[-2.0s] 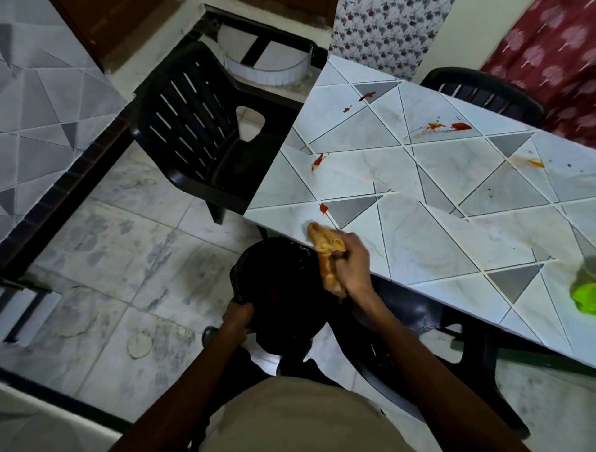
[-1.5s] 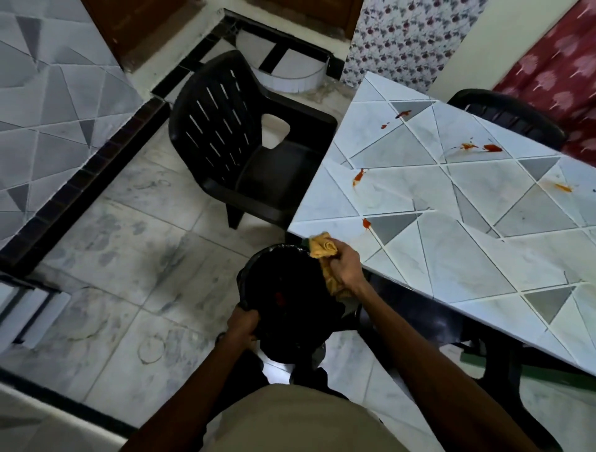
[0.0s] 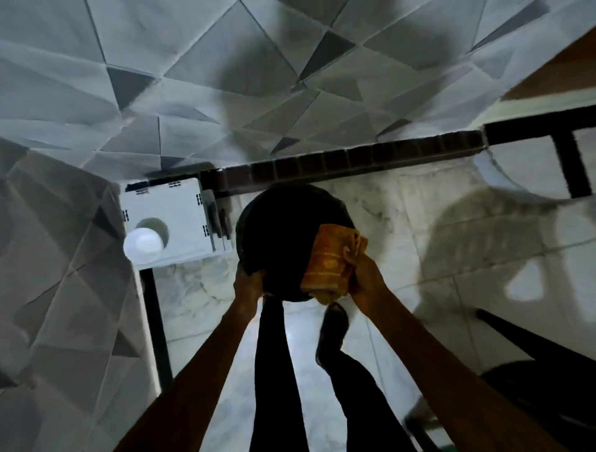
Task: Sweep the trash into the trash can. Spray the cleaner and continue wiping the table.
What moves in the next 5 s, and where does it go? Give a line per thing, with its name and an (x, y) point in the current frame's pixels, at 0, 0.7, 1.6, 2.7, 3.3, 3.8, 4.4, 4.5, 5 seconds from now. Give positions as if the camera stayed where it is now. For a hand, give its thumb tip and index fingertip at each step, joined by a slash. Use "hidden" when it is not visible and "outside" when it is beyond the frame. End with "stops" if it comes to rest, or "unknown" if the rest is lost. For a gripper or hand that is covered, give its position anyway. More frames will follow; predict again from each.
black trash can: (291, 240) (269, 204) (274, 208) stops
orange-yellow cleaning cloth: (332, 263) (289, 216) (313, 230) outside hidden hidden hidden hidden hidden
left hand: (270, 260)/(259, 255) (250, 220)/(250, 215) (281, 208)/(292, 213) unknown
right hand: (337, 246)/(338, 244) (290, 208)/(293, 207) (320, 206)/(314, 215) unknown

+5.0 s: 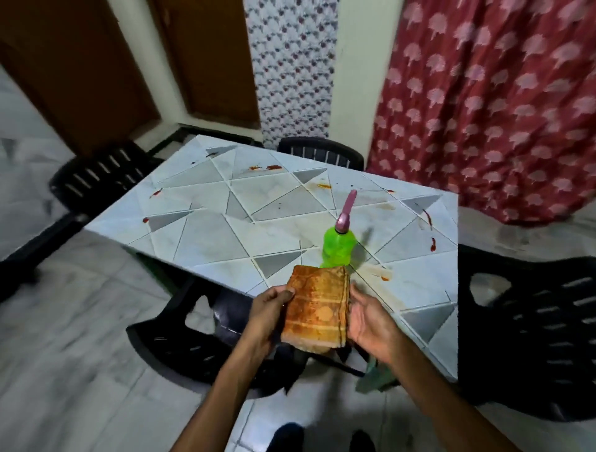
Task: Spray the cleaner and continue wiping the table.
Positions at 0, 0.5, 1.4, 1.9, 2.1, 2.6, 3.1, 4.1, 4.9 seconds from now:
orange-yellow cleaning cloth: (317, 308) (300, 305) (241, 250) (225, 238) (226, 233) (218, 236) stops
green spray bottle with pink nozzle: (339, 242) (339, 242) (339, 242) (339, 242) (339, 242) (339, 242) (339, 242) (377, 232) (440, 267)
left hand: (295, 293)/(297, 294) (280, 294)/(267, 298) (220, 238)/(219, 232) (204, 223)/(205, 221) (209, 230)/(206, 227) (284, 293)/(273, 274) (297, 301)/(281, 279) (347, 243)/(337, 236) (386, 244)/(380, 220)
right hand: (350, 283)/(324, 292) (321, 279)/(313, 286) (248, 241)/(244, 238) (231, 239)/(237, 229) (245, 254)/(244, 247) (303, 292)/(299, 286) (339, 257)/(370, 225) (388, 178)/(384, 184) (450, 216)/(455, 207)

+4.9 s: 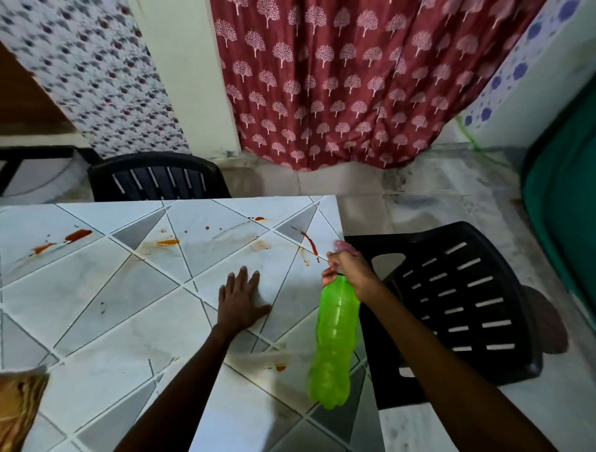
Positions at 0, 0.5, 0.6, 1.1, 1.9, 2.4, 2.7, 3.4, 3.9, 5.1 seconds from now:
green spray bottle with pink nozzle: (337, 331) (273, 331) (252, 334) (194, 377) (278, 399) (356, 438) outside outside outside outside
left hand: (271, 307)/(255, 271) (217, 317)/(191, 284) (196, 323)/(166, 292) (144, 355)/(98, 338) (185, 354)/(157, 329) (256, 375)/(231, 339) (254, 407)/(228, 377) outside outside outside/(272, 427)
right hand: (331, 260)/(332, 249) (254, 262)/(250, 249) (227, 266)/(222, 250) (139, 328)/(119, 311) (251, 329)/(247, 302) (347, 349)/(348, 331) (328, 380)/(320, 347) outside outside outside

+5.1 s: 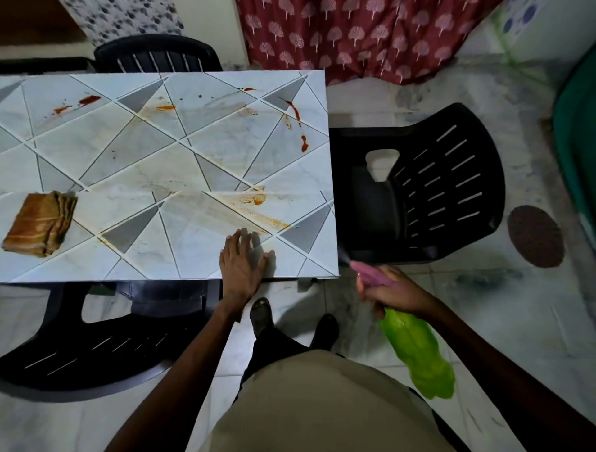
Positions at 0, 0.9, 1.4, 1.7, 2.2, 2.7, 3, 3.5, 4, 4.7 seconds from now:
orange-yellow cleaning cloth: (40, 223) (40, 223) (40, 223) (40, 223) (42, 220) (53, 223) (54, 222) (56, 223) (89, 175) (254, 132)
green spray bottle with pink nozzle: (412, 345) (364, 327) (311, 291) (198, 222) (6, 135) outside outside outside stops
left hand: (267, 253)/(246, 235) (225, 281)/(200, 267) (169, 258)/(149, 248) (116, 214)/(104, 210) (35, 203)/(22, 197) (54, 210)/(28, 201) (56, 210)/(30, 202) (40, 213)/(22, 208) (69, 159)/(72, 159) (237, 127)/(216, 103)
right hand: (366, 294)/(353, 282) (312, 298)/(309, 298) (249, 260)/(242, 261) (143, 188)/(108, 165) outside outside outside outside/(8, 129) (109, 169)/(115, 165) (245, 108)/(243, 96)

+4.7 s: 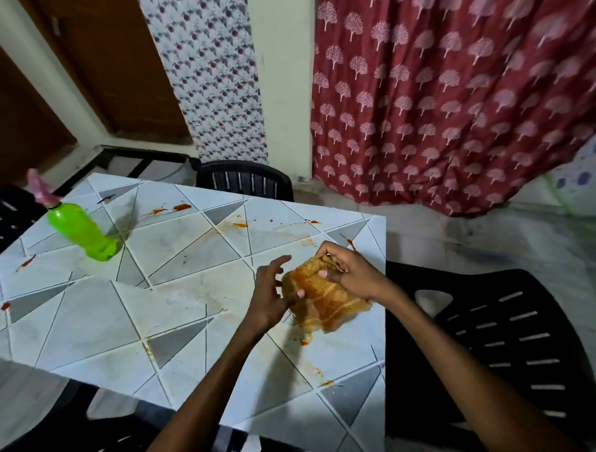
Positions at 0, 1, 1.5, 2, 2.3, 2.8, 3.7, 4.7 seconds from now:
orange-yellow cleaning cloth: (322, 294) (298, 269) (312, 260) (363, 243) (375, 210) (366, 234) (361, 224) (370, 234)
left hand: (308, 291)/(293, 261) (280, 242)/(308, 239) (292, 227)/(303, 228) (347, 226)/(347, 223) (349, 216)/(354, 210) (335, 241)/(329, 222) (335, 240)/(329, 220) (299, 244)/(290, 225)
right hand: (319, 274)/(320, 265) (313, 266)/(314, 232) (328, 251)/(333, 247) (381, 243)/(377, 236) (384, 229)/(380, 217) (352, 236)/(357, 219) (349, 221)/(358, 212) (353, 227)/(375, 221)

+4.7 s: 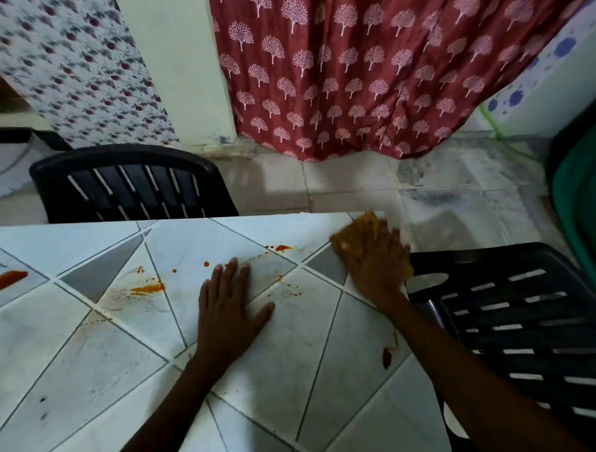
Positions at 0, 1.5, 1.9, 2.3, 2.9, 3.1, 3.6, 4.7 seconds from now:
orange-yellow cleaning cloth: (369, 246) (331, 270) (275, 295) (244, 241) (193, 254) (213, 311) (174, 321) (181, 323)
left hand: (268, 302)/(243, 266) (220, 310)/(212, 280) (215, 319)/(201, 292) (197, 333)/(178, 306) (154, 348)/(130, 319) (145, 350)/(120, 323) (101, 368)/(77, 342) (96, 377)/(74, 346)
right hand: (346, 245)/(373, 224) (312, 280)/(330, 244) (254, 318)/(259, 277) (219, 251)/(239, 222) (167, 271)/(187, 232) (193, 339)/(201, 290) (155, 348)/(154, 303) (165, 352)/(162, 309)

